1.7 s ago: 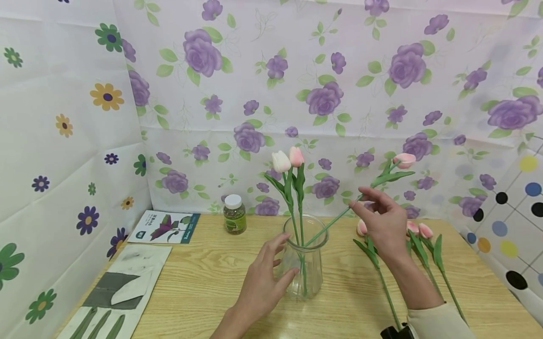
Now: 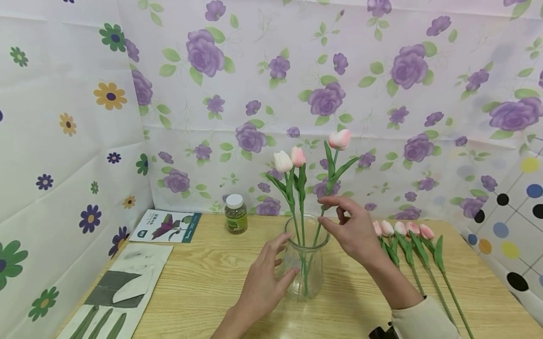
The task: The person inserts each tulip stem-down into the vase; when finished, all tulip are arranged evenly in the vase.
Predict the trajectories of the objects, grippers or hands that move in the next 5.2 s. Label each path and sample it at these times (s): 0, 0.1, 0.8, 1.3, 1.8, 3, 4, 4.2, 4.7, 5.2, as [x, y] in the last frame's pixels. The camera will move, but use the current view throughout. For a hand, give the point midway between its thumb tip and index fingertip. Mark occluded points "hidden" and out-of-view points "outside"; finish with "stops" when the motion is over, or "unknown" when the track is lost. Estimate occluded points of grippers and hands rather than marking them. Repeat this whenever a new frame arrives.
pink tulip with green stem: [328, 191] [326, 193] [316, 198] [315, 199] [310, 206] stops
right hand: [315, 210] [314, 210] [307, 216] [307, 218] [308, 218] [347, 221] [369, 243] [372, 247] [373, 256] [372, 263]

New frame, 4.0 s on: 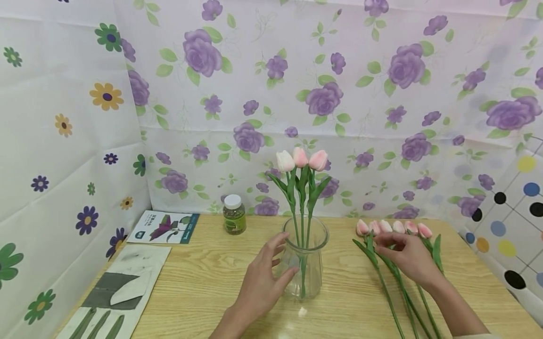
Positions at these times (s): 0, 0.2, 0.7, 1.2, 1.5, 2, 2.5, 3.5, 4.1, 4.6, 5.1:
pink tulip with green stem: [376, 265] [376, 265] [376, 265] [376, 265] [376, 265] [376, 265] [376, 266] [372, 263] [375, 255] [376, 247] [378, 240]
right hand: [368, 242] [370, 246] [372, 255] [371, 262] [370, 264] [368, 268] [367, 272] [364, 262] [365, 254] [365, 244] [369, 235]

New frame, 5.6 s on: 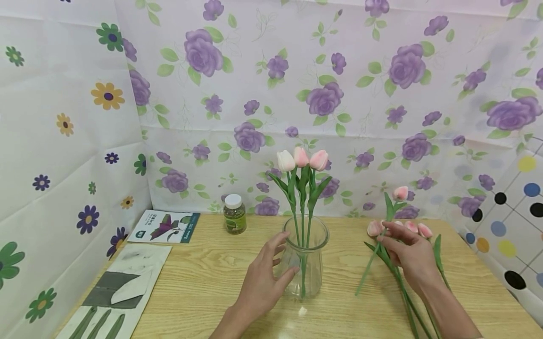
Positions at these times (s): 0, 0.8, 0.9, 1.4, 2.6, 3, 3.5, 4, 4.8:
pink tulip with green stem: [384, 233] [387, 225] [387, 223] [385, 217] [379, 202] [379, 198] [375, 193] [367, 187] [343, 192]
right hand: [373, 227] [375, 217] [375, 216] [374, 210] [366, 197] [365, 195] [361, 193] [350, 192] [329, 202]

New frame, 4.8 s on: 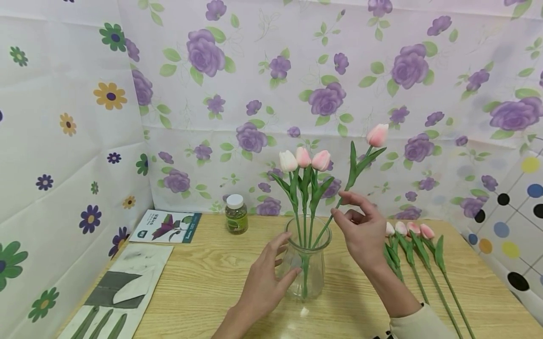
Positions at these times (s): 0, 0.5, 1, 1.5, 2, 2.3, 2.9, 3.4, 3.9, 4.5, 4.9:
pink tulip with green stem: [345, 192] [337, 196] [332, 199] [326, 202] [326, 202] [323, 209] [326, 217] stops
right hand: [331, 203] [324, 209] [320, 212] [315, 216] [315, 216] [318, 218] [326, 221] [352, 220] [373, 224] [383, 233] [384, 245]

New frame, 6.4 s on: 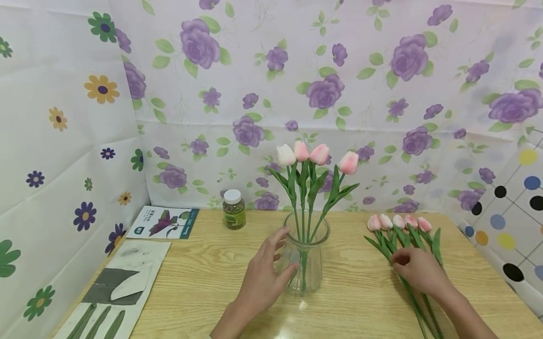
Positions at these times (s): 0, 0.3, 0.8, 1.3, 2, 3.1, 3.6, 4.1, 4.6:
pale pink tulip with green stem: [392, 261] [391, 261] [387, 263] [384, 262] [382, 255] [381, 243] [382, 234] [381, 229] [380, 224]
right hand: [384, 261] [382, 265] [382, 271] [375, 268] [371, 263] [369, 242] [370, 232] [370, 230] [368, 227]

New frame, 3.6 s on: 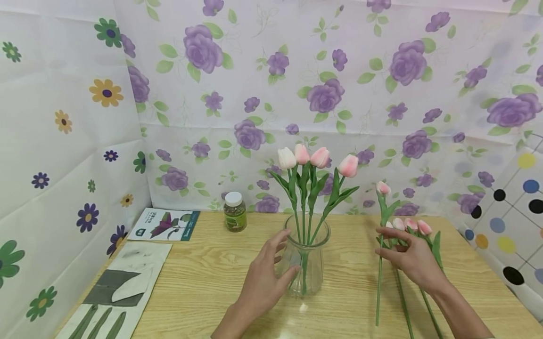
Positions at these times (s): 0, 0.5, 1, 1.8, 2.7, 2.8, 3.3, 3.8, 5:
pale pink tulip with green stem: [382, 236] [381, 231] [380, 227] [379, 214] [382, 189] [381, 188] [380, 180] [365, 178] [304, 203]
right hand: [370, 235] [370, 233] [368, 229] [368, 213] [373, 183] [373, 182] [367, 179] [346, 187] [297, 218]

